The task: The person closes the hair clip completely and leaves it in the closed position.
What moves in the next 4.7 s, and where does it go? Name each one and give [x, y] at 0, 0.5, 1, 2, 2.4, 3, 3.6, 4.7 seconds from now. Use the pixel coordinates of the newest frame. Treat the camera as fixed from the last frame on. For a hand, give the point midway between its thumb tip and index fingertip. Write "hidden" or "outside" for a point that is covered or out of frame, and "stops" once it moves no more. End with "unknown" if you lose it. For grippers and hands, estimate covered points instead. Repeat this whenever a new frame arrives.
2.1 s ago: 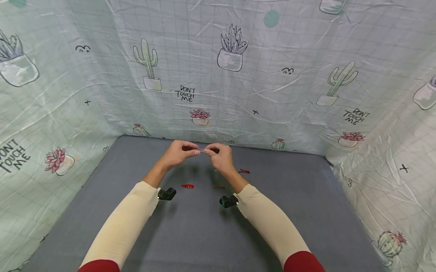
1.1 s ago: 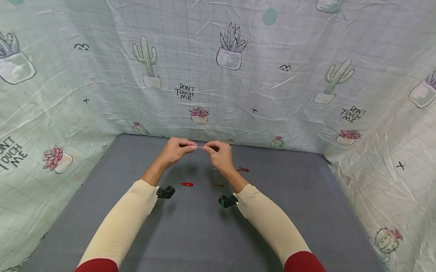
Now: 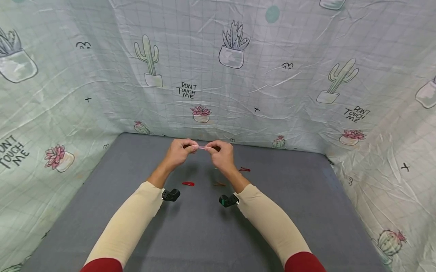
light pink snap hair clip: [202, 148] [202, 148] [202, 148] [202, 150] [202, 152] [200, 156] [199, 157] [197, 160]
left hand: [197, 146] [197, 146] [198, 147] [197, 149] [196, 151] [195, 156] [193, 157] [191, 159]
right hand: [204, 147] [204, 148] [204, 148] [204, 150] [203, 152] [201, 156] [200, 157] [197, 161]

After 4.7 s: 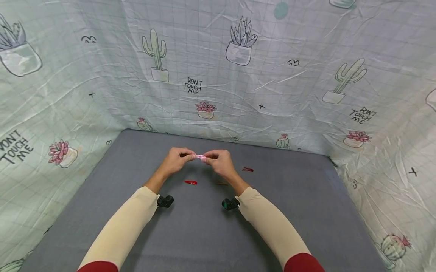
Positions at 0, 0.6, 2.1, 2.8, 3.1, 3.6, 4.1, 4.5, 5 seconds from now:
light pink snap hair clip: [200, 157] [199, 158] [196, 162] [194, 165] [193, 165] [194, 169] stops
left hand: [195, 157] [194, 158] [190, 164] [189, 166] [189, 166] stops
right hand: [200, 159] [200, 159] [197, 163] [195, 167] stops

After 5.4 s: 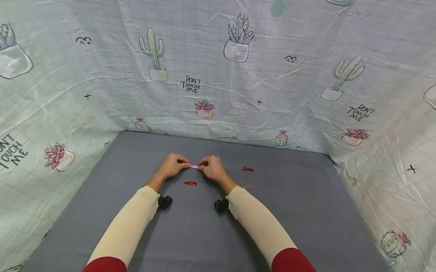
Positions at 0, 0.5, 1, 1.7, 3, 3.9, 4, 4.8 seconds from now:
left hand: [189, 165] [188, 161] [196, 160] [207, 163] [218, 176] [218, 182] stops
right hand: [196, 167] [202, 161] [207, 158] [215, 162] [222, 174] [223, 181] stops

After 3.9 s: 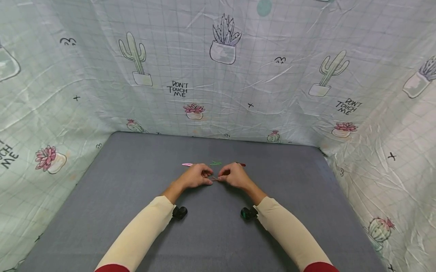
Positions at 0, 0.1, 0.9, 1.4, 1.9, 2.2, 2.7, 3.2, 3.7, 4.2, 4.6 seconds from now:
orange snap hair clip: [215, 180] [215, 180] [215, 180] [216, 180] [217, 178] [218, 174] [219, 166] [219, 161] [220, 154] stops
left hand: [211, 179] [211, 179] [210, 183] [211, 182] [213, 179] [213, 176] [214, 169] [215, 163] [215, 156] [216, 154] [216, 153]
right hand: [216, 179] [216, 180] [216, 181] [216, 182] [218, 177] [219, 173] [220, 166] [221, 160] [223, 155] stops

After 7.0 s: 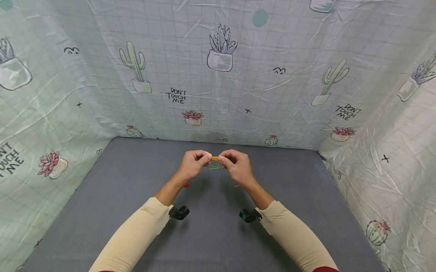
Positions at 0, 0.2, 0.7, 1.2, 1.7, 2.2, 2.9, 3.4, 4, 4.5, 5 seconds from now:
orange snap hair clip: [215, 158] [216, 157] [217, 159] [217, 162] [216, 164] [216, 169] [215, 175] [215, 178] stops
left hand: [210, 158] [209, 157] [210, 159] [212, 163] [212, 166] [211, 171] [209, 177] [210, 180] [209, 183] stops
right hand: [217, 158] [216, 159] [217, 161] [218, 163] [217, 167] [216, 172] [214, 178] [214, 181] stops

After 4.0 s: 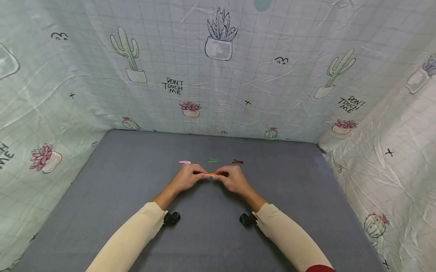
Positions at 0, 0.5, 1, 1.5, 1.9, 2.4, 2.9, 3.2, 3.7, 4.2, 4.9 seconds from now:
left hand: [207, 177] [207, 177] [208, 178] [207, 178] [208, 178] [207, 176] [207, 174] [208, 168] [208, 159] stops
right hand: [212, 177] [212, 177] [212, 178] [211, 179] [210, 179] [212, 176] [212, 176] [215, 170] [217, 161] [217, 158] [216, 157]

